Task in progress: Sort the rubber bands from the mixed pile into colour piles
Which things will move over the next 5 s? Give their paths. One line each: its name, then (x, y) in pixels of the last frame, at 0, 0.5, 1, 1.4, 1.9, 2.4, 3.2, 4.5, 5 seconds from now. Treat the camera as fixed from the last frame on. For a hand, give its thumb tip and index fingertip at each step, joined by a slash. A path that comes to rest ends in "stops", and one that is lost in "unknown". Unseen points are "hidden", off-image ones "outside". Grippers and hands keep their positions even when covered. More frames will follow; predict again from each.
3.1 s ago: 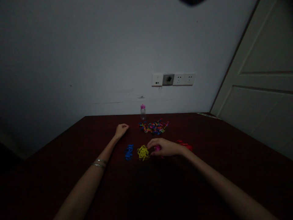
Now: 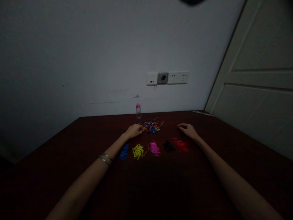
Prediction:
pink rubber band: hidden (143, 128) (143, 127) (145, 124) (151, 143) hidden hidden hidden hidden
left hand: (142, 131)/(142, 131) (143, 130)/(143, 130) (143, 129)/(143, 129) (144, 125)/(144, 126) (151, 144)/(151, 144) (148, 140)/(151, 137) (126, 125)/(126, 123) stops
right hand: (180, 128)/(177, 126) (180, 127)/(177, 127) (180, 128)/(177, 127) (180, 128)/(177, 127) (180, 128)/(177, 127) (180, 128)/(177, 127) (180, 128)/(177, 127) (168, 132)/(160, 129) (164, 133)/(158, 130)

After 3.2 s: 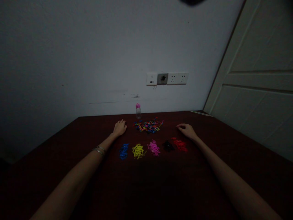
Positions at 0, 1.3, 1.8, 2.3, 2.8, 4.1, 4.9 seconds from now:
yellow rubber band: hidden hidden (159, 129) (160, 122) (155, 121) (145, 144) (145, 144)
left hand: (126, 125)/(126, 123) (126, 126)/(127, 123) (126, 126)/(127, 123) (126, 126)/(127, 123) (126, 126)/(127, 123) (126, 126)/(127, 124) (133, 125)/(133, 126)
right hand: (179, 128)/(176, 127) (167, 132)/(160, 130) (163, 133)/(158, 130) (166, 129)/(159, 123) (162, 128)/(155, 124) (168, 124)/(163, 125) (182, 127)/(178, 128)

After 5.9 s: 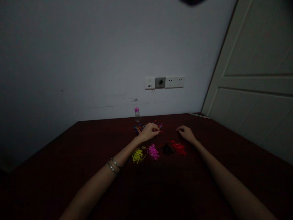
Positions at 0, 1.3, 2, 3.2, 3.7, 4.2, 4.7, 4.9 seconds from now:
yellow rubber band: hidden hidden hidden (157, 133) (157, 129) (154, 123) (141, 149) hidden
left hand: (159, 132)/(160, 133) (117, 127)/(120, 126) (121, 128)/(121, 126) stops
right hand: (180, 131)/(176, 131) (180, 131)/(176, 131) (173, 131)/(169, 130) (160, 138)/(156, 136) (161, 135)/(156, 130) (158, 131)/(153, 124) (145, 153)/(140, 152) (148, 148)/(142, 147)

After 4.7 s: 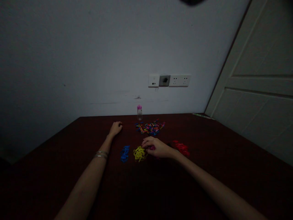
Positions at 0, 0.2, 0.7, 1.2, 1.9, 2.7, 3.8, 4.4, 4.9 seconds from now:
blue rubber band: hidden hidden hidden (137, 127) (137, 124) (128, 143) hidden hidden hidden
left hand: (121, 126)/(123, 124) (121, 125)/(123, 124) (130, 126)/(131, 124) (136, 131)/(137, 130) (135, 127)/(136, 128) (125, 142)/(126, 143) (129, 126)/(128, 123) (129, 126)/(129, 125) (129, 127)/(129, 125)
right hand: (147, 151)/(141, 150) (149, 147)/(143, 146) (171, 128)/(166, 125) (183, 129)/(179, 127) (183, 128)/(180, 127) (181, 129)/(178, 128) (181, 129)/(177, 129) (160, 133)/(160, 132) (158, 135)/(158, 136)

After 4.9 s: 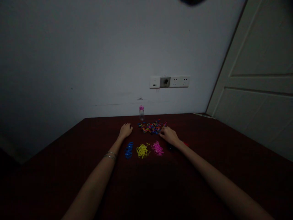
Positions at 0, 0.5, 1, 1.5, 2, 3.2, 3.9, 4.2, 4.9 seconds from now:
black rubber band: (160, 133) (162, 130) (166, 123) (172, 121) (172, 143) hidden hidden hidden hidden
black rubber band: hidden hidden hidden hidden hidden (141, 128) (143, 125) (148, 126) (170, 143)
left hand: (132, 127)/(131, 125) (132, 127)/(132, 125) (131, 127)/(132, 125) (131, 127)/(131, 126) (131, 127)/(132, 125) (140, 131)/(142, 130) (141, 125)/(142, 126) (146, 126)/(147, 127) (167, 144)/(168, 145)
right hand: (160, 134)/(160, 135) (163, 131)/(163, 133) (169, 122)/(168, 123) (175, 122)/(174, 123) (174, 142)/(174, 144) (183, 137)/(182, 138) stops

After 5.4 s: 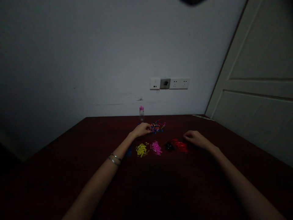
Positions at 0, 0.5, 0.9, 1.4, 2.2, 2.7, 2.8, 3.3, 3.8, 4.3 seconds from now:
blue rubber band: hidden hidden hidden hidden (164, 129) (159, 124) (157, 123) (138, 133) (132, 143) hidden
left hand: (151, 132)/(151, 131) (126, 124)/(125, 126) (126, 124)/(125, 126) (127, 125)/(126, 127) stops
right hand: (184, 137)/(183, 138) (185, 137)/(184, 138) (181, 136)/(179, 135) (169, 133)/(167, 132) (165, 131)/(165, 132) (161, 123)/(160, 124) (159, 122)/(159, 122) (141, 132)/(140, 133) (136, 137)/(136, 136) (174, 129)/(173, 129)

